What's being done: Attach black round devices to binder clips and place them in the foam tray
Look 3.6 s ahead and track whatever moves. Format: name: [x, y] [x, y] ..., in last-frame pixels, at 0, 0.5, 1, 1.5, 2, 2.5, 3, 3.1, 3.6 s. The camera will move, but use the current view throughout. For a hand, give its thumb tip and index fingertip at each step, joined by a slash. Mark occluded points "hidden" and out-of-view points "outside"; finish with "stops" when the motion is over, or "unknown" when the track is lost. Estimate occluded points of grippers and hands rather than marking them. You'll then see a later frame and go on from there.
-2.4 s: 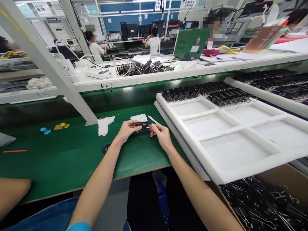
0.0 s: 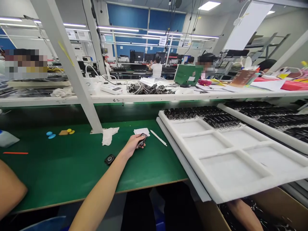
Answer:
black rounded device: [142, 137] [146, 139] [146, 140] [144, 140] [148, 148] [149, 147] [158, 162] [173, 170] [214, 119]
black binder clip: [140, 144] [144, 144] [141, 140] [138, 139] [142, 145] [142, 144] [152, 156] [164, 162] [208, 117]
black binder clip: hidden hidden [184, 222] [155, 148] [154, 149] [154, 149] [165, 166] [182, 178] hidden
left hand: [147, 136]/[148, 136] [151, 138]/[149, 136] [151, 141]/[149, 137] [147, 140]/[147, 137] [150, 148]/[151, 145] [151, 148]/[152, 145] [151, 142]/[155, 139] [146, 134]/[153, 133] [144, 131]/[148, 131]

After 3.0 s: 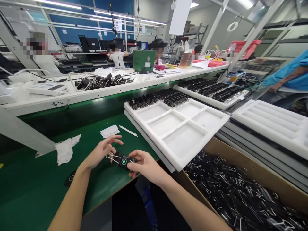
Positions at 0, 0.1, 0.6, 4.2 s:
black rounded device: [125, 162] [137, 167] [169, 102] hidden
black binder clip: [116, 158] [127, 162] [164, 101] hidden
black binder clip: [132, 164] [145, 170] hidden hidden
black rounded device: [70, 179] [70, 179] [70, 179] [111, 141]
left hand: [113, 144]/[121, 137] [104, 138]/[117, 132] [105, 134]/[112, 132] [115, 141]/[115, 136]
right hand: [126, 165]/[129, 159] [139, 166]/[141, 160] [168, 103]/[171, 102] [139, 187]/[142, 183]

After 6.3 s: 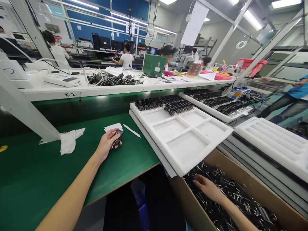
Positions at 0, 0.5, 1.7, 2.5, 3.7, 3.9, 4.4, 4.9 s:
black rounded device: [118, 134] [118, 135] [119, 135] [120, 136] [161, 128] [171, 112] [169, 109] [167, 110]
black binder clip: [115, 142] [115, 142] [116, 142] [115, 140] [155, 121] [167, 109] [165, 108] [163, 109]
black binder clip: hidden hidden [208, 192] [126, 133] [165, 134] hidden hidden hidden
left hand: [122, 133]/[120, 129] [122, 134]/[120, 130] [123, 135]/[121, 130] [124, 137]/[122, 130] [117, 131]/[120, 132] [120, 133]/[121, 133] [121, 134]/[121, 134] [114, 131]/[113, 133]
right hand: [192, 178]/[193, 179] [186, 185]/[186, 186] [221, 196]/[194, 171] [130, 125]/[130, 130] [161, 132]/[159, 131] [171, 114]/[170, 111] [169, 111]/[169, 107] [167, 113]/[168, 109]

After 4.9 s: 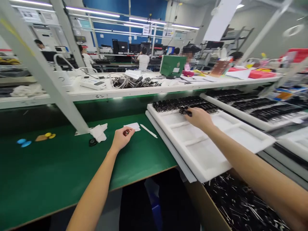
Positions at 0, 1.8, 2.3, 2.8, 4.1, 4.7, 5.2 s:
black rounded device: [93, 142] [88, 143] [137, 135] [143, 138] [138, 134] [132, 128] [136, 129]
black binder clip: hidden hidden [226, 193] [216, 228] [144, 132] [137, 131] [134, 136]
left hand: [134, 129]/[134, 131] [95, 143]/[87, 140] [145, 135]/[142, 135] [146, 139]/[144, 134] [141, 134]/[138, 130] [135, 129]/[131, 125] [139, 128]/[136, 126]

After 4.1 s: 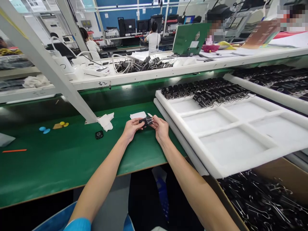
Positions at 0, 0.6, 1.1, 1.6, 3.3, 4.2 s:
black rounded device: [142, 123] [136, 117] [140, 118] [141, 119] [142, 124] [147, 134]
black binder clip: [149, 121] [142, 120] [138, 125] [139, 126] [136, 124] [140, 131]
left hand: [145, 123]/[143, 119] [139, 117]/[136, 114] [143, 117]/[141, 114] [144, 119]/[142, 116] [146, 125]/[143, 121] [149, 133]/[151, 129]
right hand: [153, 114]/[153, 118] [151, 142]/[149, 140] [233, 194]/[235, 198] [220, 201]/[216, 200] unknown

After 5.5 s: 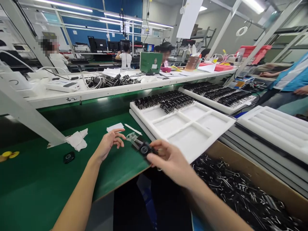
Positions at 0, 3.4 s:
black rounded device: [69, 157] [120, 139]
left hand: [117, 133]/[125, 131] [30, 189]/[45, 172]
right hand: [147, 151]/[148, 146] [162, 181]/[157, 192]

